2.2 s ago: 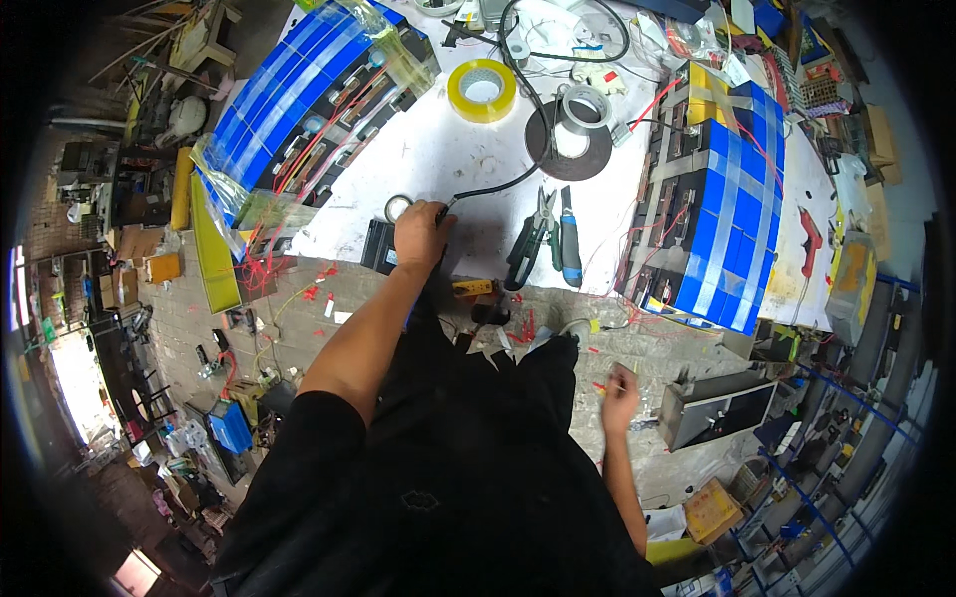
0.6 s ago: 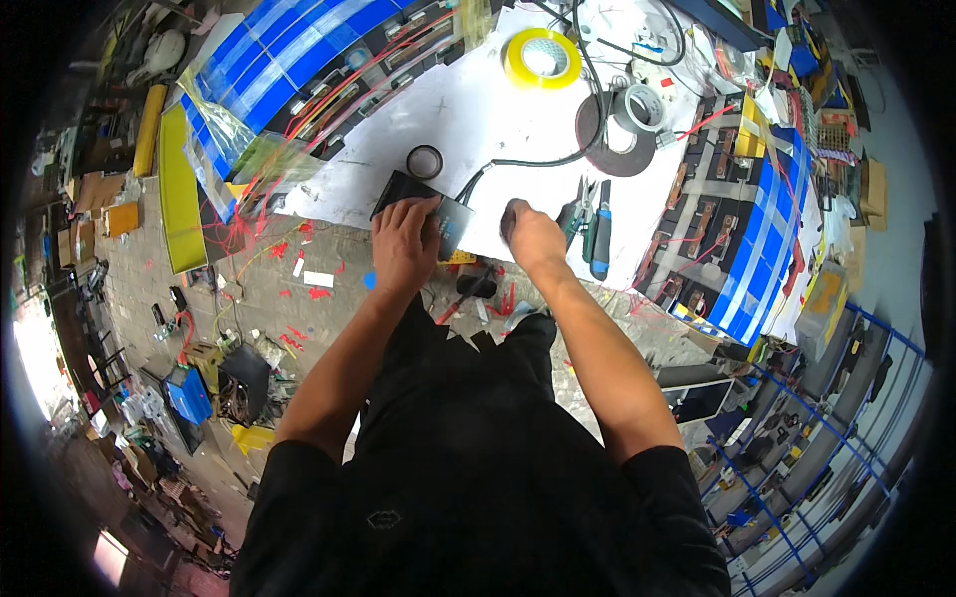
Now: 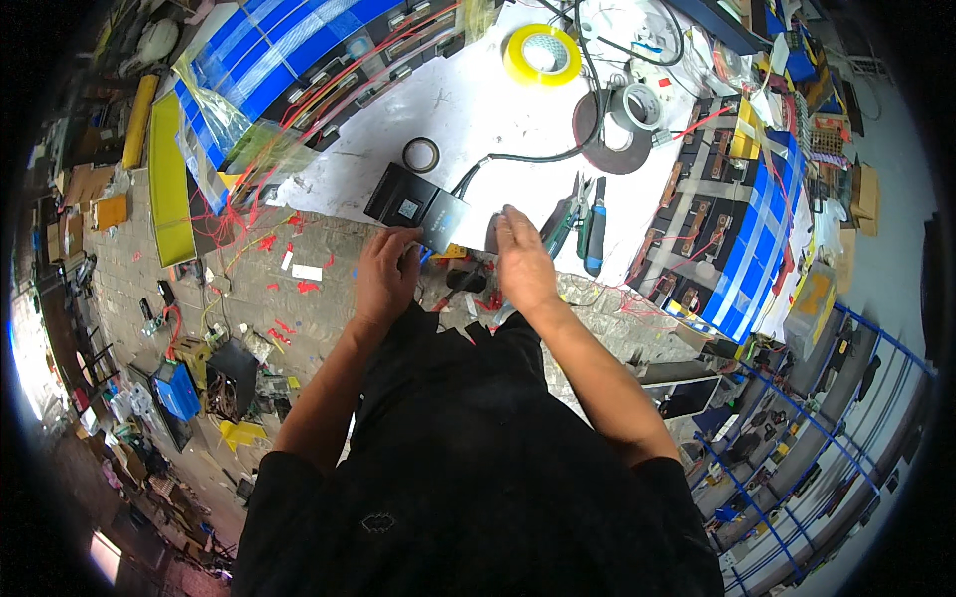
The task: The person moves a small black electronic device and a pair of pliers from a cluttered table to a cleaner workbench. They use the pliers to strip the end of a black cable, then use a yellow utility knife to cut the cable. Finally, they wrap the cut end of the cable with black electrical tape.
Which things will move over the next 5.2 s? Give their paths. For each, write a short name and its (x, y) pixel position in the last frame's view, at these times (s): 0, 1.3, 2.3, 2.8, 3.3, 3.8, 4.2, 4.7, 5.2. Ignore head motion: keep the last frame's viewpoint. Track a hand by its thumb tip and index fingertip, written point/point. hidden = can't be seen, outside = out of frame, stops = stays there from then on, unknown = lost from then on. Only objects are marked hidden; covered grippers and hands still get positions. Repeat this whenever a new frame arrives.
small black electronic device with black and blue cables: (417, 207) (417, 207) (417, 207) (417, 207) (417, 207) (417, 207) (395, 193) (392, 195) (427, 177)
left hand: (412, 250)/(415, 234) (474, 278)/(483, 281) (482, 293)/(487, 296) (580, 364)/(587, 360) (579, 368)/(590, 361) (475, 260)/(474, 245) (464, 185)/(452, 172) (466, 177)/(454, 171) (480, 194)/(471, 184)
right hand: (509, 246)/(505, 218) (521, 279)/(524, 248) (574, 353)/(572, 339) (582, 342)/(565, 335) (597, 360)/(589, 353) (630, 413)/(626, 408) (582, 390)/(581, 383) (575, 414)/(571, 411) (571, 286)/(558, 276)

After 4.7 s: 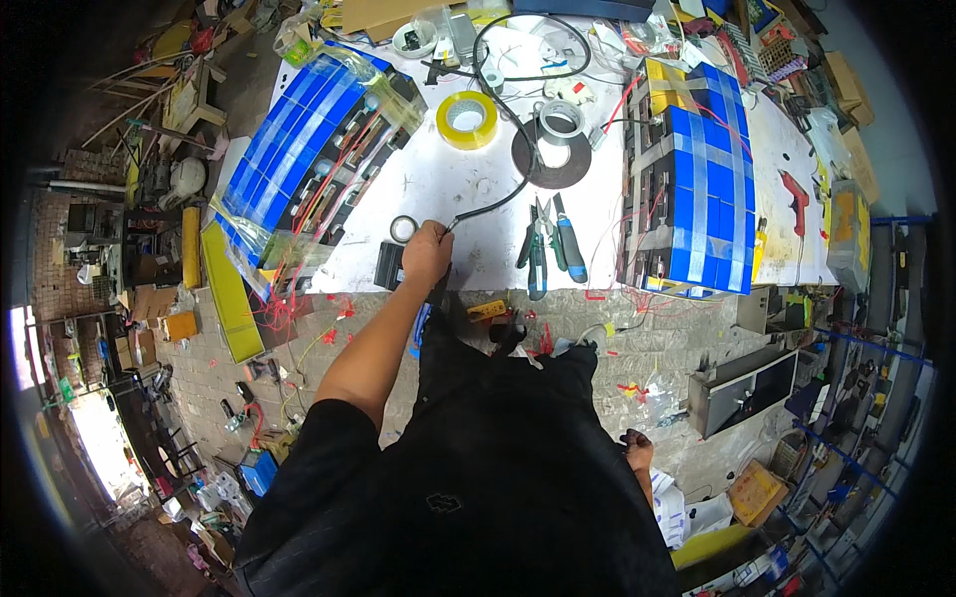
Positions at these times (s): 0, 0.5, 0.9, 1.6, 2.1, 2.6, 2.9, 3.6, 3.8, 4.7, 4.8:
small black electronic device with black and blue cables: (396, 266) (405, 243) (417, 242) hidden hidden hidden hidden (397, 243) (396, 265) stops
left hand: (450, 235)/(440, 234) (449, 244)/(442, 238) (455, 252)/(450, 246) (467, 248)/(463, 247) (462, 256)/(457, 256) (464, 260)/(459, 259) (466, 260)/(460, 258) (452, 259)/(448, 255) (458, 263)/(455, 254) (454, 235)/(447, 215) (450, 253)/(443, 238)
right hand: (629, 430)/(627, 428) (555, 297)/(547, 293) (478, 230)/(479, 243) (489, 222)/(498, 242) (480, 235)/(494, 254) (481, 238)/(493, 254) (482, 241)/(492, 257) (562, 318)/(557, 322) (576, 329)/(570, 331) (616, 382)/(612, 380) (618, 392)/(614, 391)

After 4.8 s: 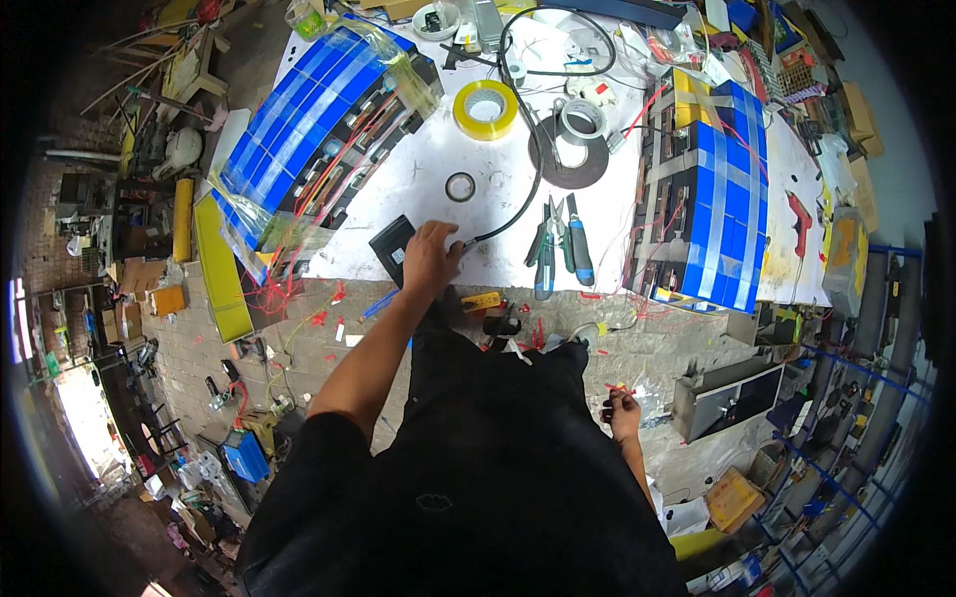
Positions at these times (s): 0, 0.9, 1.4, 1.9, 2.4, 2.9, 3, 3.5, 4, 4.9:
left hand: (457, 246)/(451, 230) (470, 321)/(464, 311) (480, 316)/(473, 310) (474, 307)/(468, 299) (468, 282)/(463, 274) (462, 257)/(456, 244) (461, 256)/(455, 245) (457, 252)/(452, 236) (427, 287)/(433, 296) (389, 288)/(400, 284)
right hand: (613, 395)/(608, 393) (611, 388)/(606, 385) (611, 416)/(606, 415) (610, 403)/(608, 405) (607, 414)/(608, 411) (609, 410)/(610, 407) (610, 412)/(610, 408) (611, 412)/(611, 408) (615, 410)/(613, 408) (628, 397)/(622, 398)

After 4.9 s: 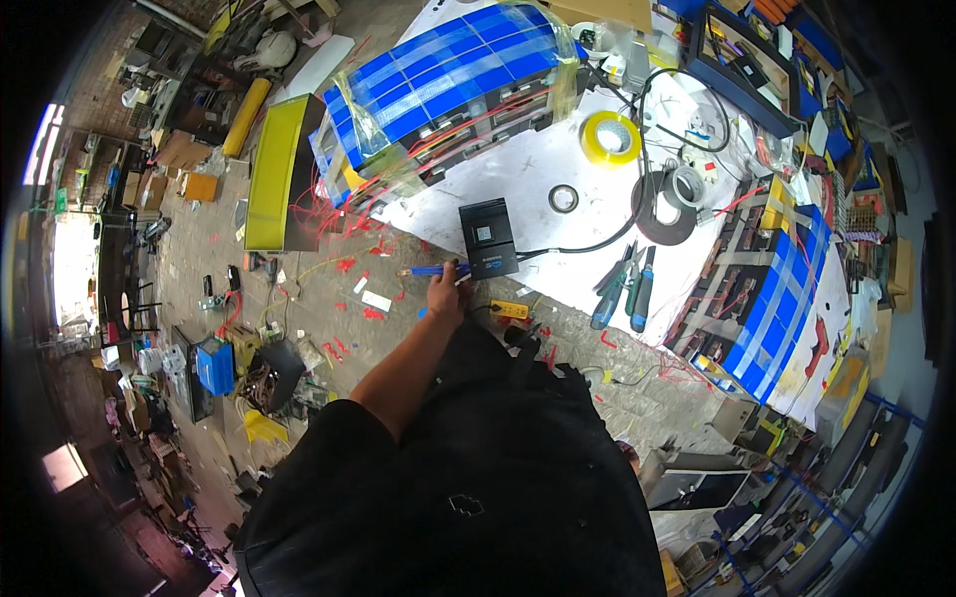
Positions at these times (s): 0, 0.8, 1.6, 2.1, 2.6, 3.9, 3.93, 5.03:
small black electronic device with black and blue cables: (488, 239) (483, 238) (490, 233) (494, 234) (496, 244) (473, 235) (475, 236) (510, 249)
left hand: (447, 262)/(458, 263) (453, 262)/(461, 266) (475, 241)/(479, 235) (477, 243)/(480, 237) (486, 245)/(490, 237) (485, 271)/(497, 263) (482, 270)/(494, 262) (470, 229)/(485, 225)
right hand: (617, 447)/(611, 446) (615, 438)/(613, 435) (623, 413)/(620, 410) (616, 425)/(614, 425) (550, 311)/(551, 297) (478, 270)/(494, 262) (481, 271)/(496, 263) (579, 272)/(582, 260)

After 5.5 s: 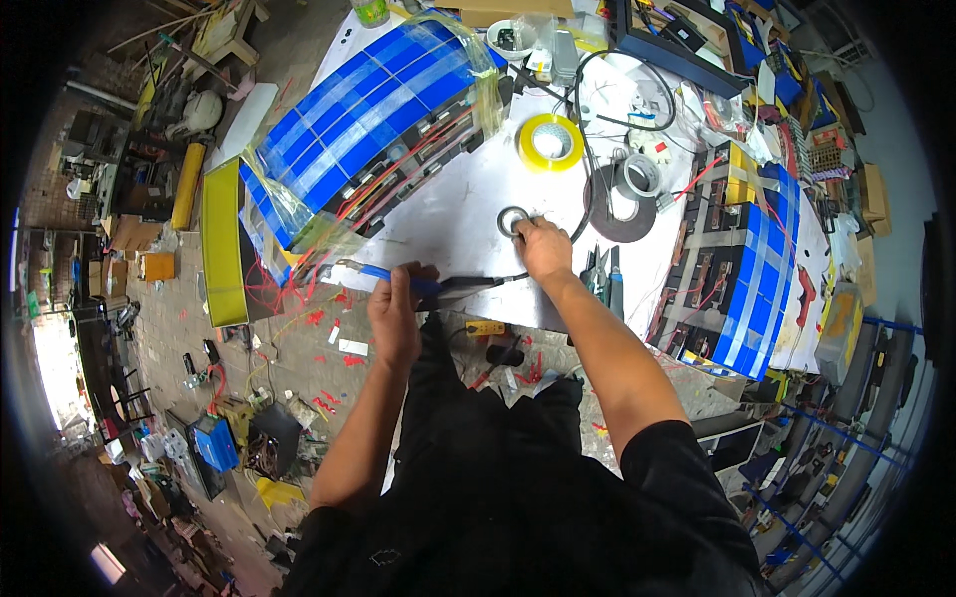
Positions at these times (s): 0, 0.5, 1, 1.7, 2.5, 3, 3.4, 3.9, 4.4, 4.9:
small black electronic device with black and blue cables: (460, 287) (459, 301) (463, 299) (473, 307) stops
small roll of black electrical tape: (514, 221) (577, 315) (611, 346) (626, 356) (645, 361) (662, 379) (653, 375) (700, 404) (711, 423) (711, 430)
left hand: (395, 267)/(416, 266) (392, 271)/(408, 269) (453, 289)/(449, 279) (607, 346)/(610, 332) (617, 343)/(622, 328) (631, 365)/(645, 338) (625, 357)/(628, 348) (670, 394)/(686, 381) (678, 410)/(687, 401) (683, 423)/(705, 407)
right hand: (519, 240)/(518, 229) (577, 332)/(578, 326) (605, 358)/(599, 351) (615, 379)/(614, 366) (635, 383)/(633, 368) (650, 398)/(649, 381) (649, 397)/(651, 380) (667, 411)/(671, 404) (679, 433)/(689, 419) (687, 437)/(689, 423)

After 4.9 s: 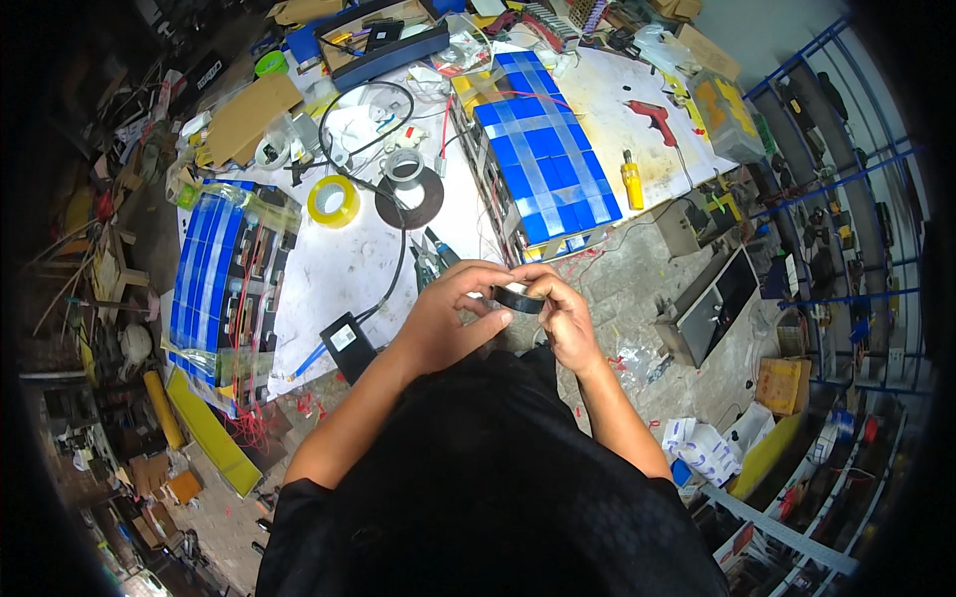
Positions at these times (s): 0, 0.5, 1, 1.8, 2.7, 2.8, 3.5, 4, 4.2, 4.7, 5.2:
small roll of black electrical tape: (518, 298) (537, 293) (539, 290) (531, 294) (525, 312) (522, 312) (522, 315) (517, 311) (513, 312) (513, 320) (501, 326)
left hand: (502, 312)/(509, 285) (523, 310)/(529, 285) (523, 306)/(528, 279) (528, 318)/(530, 295) (502, 318)/(514, 309) (499, 320)/(512, 310) (492, 325)/(502, 319) (495, 324)/(506, 305) (488, 325)/(494, 310) (490, 333)/(492, 325) (478, 325)/(477, 316)
right hand: (543, 319)/(531, 307) (544, 311)/(549, 276) (547, 308)/(552, 280) (559, 287)/(530, 267) (531, 292)/(520, 293) (525, 298)/(523, 294) (512, 310)/(516, 306) (529, 291)/(525, 312) (523, 291)/(522, 314) (518, 299)/(517, 314) (506, 300)/(509, 308)

